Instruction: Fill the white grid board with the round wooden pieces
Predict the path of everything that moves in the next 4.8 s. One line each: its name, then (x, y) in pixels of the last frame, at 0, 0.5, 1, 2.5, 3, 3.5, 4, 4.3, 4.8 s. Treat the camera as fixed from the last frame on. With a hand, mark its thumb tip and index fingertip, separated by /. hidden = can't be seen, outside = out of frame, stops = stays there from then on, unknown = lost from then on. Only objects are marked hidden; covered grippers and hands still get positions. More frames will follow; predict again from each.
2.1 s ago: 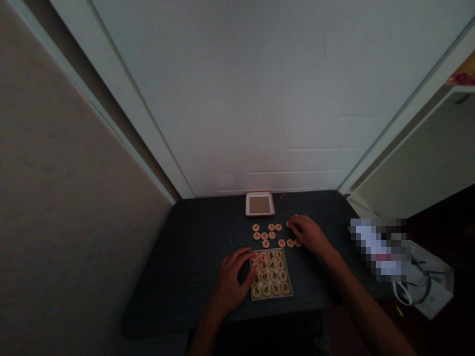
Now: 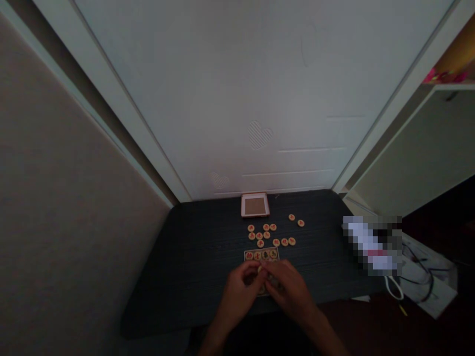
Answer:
round wooden piece with red character: (263, 268) (265, 270) (270, 265) (288, 253) (288, 254) (289, 256) (286, 259) (283, 259) (255, 272)
left hand: (268, 270)/(268, 268) (263, 266)/(270, 263) (257, 269)/(261, 266) (246, 267)/(249, 256) stops
right hand: (268, 282)/(260, 266) (267, 279)/(263, 264) (272, 272)/(267, 260) (291, 252)/(287, 248) (289, 257)/(285, 247) (287, 260)/(287, 253) (285, 259)/(284, 257) (284, 258)/(279, 255) (257, 276)/(254, 272)

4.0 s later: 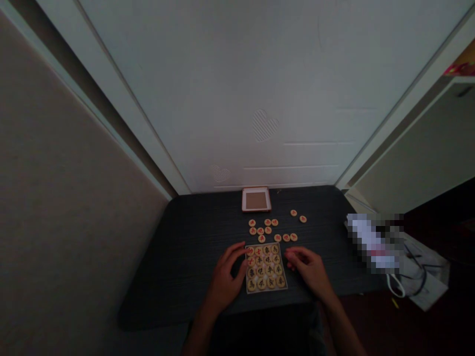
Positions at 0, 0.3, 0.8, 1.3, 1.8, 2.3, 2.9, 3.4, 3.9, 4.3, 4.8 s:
round wooden piece with red character: (289, 255) (286, 256) (256, 268) (253, 269) (252, 262) (252, 272) stops
left hand: (245, 262)/(250, 252) (245, 262)/(250, 252) (245, 262)/(250, 252) (244, 263)/(249, 255) (249, 270)/(251, 264) (243, 263)/(245, 260) (245, 267)/(249, 265) (248, 267)/(249, 269) (249, 267)/(248, 270) (240, 249)/(243, 250) (247, 268)/(249, 251)
right hand: (288, 255)/(285, 253) (287, 255)/(281, 251) (259, 272)/(256, 268) (255, 271)/(251, 272) (257, 267)/(254, 264) (254, 273)/(251, 273) (259, 278)/(253, 276) (281, 264)/(277, 262) stops

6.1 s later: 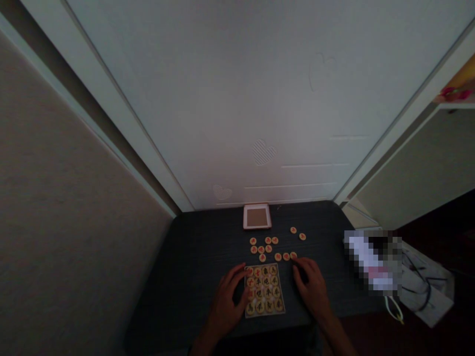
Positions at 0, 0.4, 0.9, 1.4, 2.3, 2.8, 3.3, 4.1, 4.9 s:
round wooden piece with red character: (293, 256) (292, 256) (279, 275) (262, 290) (264, 282) (261, 281) (268, 282) (262, 291) (272, 286)
left hand: (246, 289)/(249, 274) (241, 288)/(248, 274) (246, 286)/(249, 278) (264, 293)/(264, 289) (249, 280)/(248, 270) (247, 280)/(247, 270) (247, 283)/(249, 276) (262, 291)/(264, 287) (247, 288)/(247, 285)
right hand: (295, 269)/(293, 261) (294, 263)/(292, 256) (283, 287)/(280, 275) (266, 303)/(259, 289) (267, 288)/(259, 285) (264, 286)/(255, 280) (270, 284)/(266, 279) (263, 300)/(259, 287) (275, 293)/(267, 283)

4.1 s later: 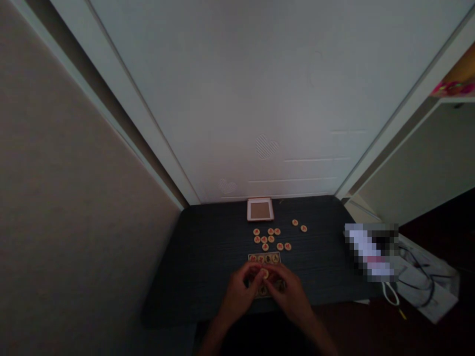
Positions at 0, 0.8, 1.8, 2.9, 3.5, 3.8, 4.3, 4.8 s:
round wooden piece with red character: (264, 273) (273, 269) (268, 277) (254, 291) stops
round wooden piece with red character: (280, 246) (280, 246) (280, 246) (280, 246) (280, 246) (280, 246) (280, 245) (288, 258)
left hand: (264, 273)/(266, 269) (251, 270)/(250, 268) (256, 288)/(253, 287) (254, 297)/(254, 289) (249, 283)/(250, 285) (247, 264)/(249, 262) (245, 259)/(248, 259) (245, 257)/(247, 258)
right hand: (265, 280)/(261, 269) (276, 275)/(269, 267) (272, 282)/(265, 278) (259, 290)/(256, 293) (272, 276)/(267, 276) (293, 260)/(288, 254) (289, 257)/(280, 245) (291, 265)/(289, 254)

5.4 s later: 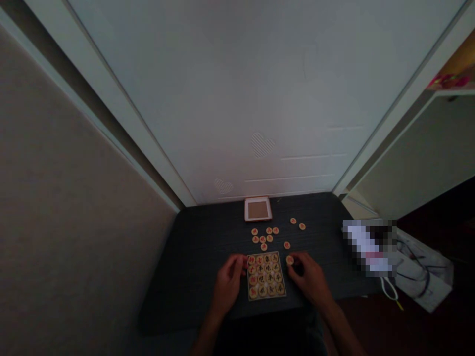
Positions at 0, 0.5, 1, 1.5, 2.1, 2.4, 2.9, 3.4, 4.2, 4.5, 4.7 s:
round wooden piece with red character: (290, 260) (269, 268) (269, 273) (268, 273) (280, 263) (285, 260) (286, 260) (273, 257) (268, 258) stops
left hand: (243, 258)/(248, 262) (271, 269)/(270, 268) (268, 267)/(272, 269) (267, 269)/(272, 268) (256, 268)/(257, 263) (254, 263)/(257, 256) (259, 263)/(263, 258) (259, 264)/(262, 258) (261, 264)/(264, 258) (265, 264)/(266, 258) (265, 263)/(267, 258)
right hand: (291, 265)/(289, 258) (273, 280)/(267, 268) (271, 280)/(266, 269) (270, 281)/(266, 270) (281, 268)/(279, 263) (286, 264)/(285, 260) (286, 263)/(285, 260) (275, 259)/(273, 258) (270, 259)/(268, 261) (272, 262)/(268, 261) (273, 264)/(268, 262)

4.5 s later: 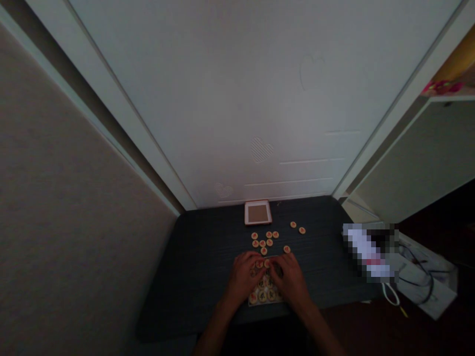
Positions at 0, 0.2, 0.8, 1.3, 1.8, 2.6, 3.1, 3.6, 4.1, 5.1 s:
round wooden piece with red character: (269, 242) (269, 242) (269, 242) (269, 243) (270, 244) (269, 247) (274, 246) (276, 246) (286, 258) (284, 261)
left hand: (265, 269)/(266, 262) (265, 268)/(267, 262) (265, 268)/(267, 262) (255, 267)/(256, 260) (251, 265)/(252, 259) (252, 262)/(254, 258) (260, 262)/(264, 256) (261, 264)/(266, 255) (268, 269)/(271, 258) (265, 270)/(267, 260)
right hand: (272, 266)/(268, 265) (272, 269)/(268, 266) (272, 268)/(267, 265) (273, 247)/(269, 243) (273, 245)/(270, 246) (269, 250)/(268, 247) (275, 247)/(276, 247) (277, 248)/(274, 243) (285, 265)/(285, 258) (284, 268)/(283, 261)

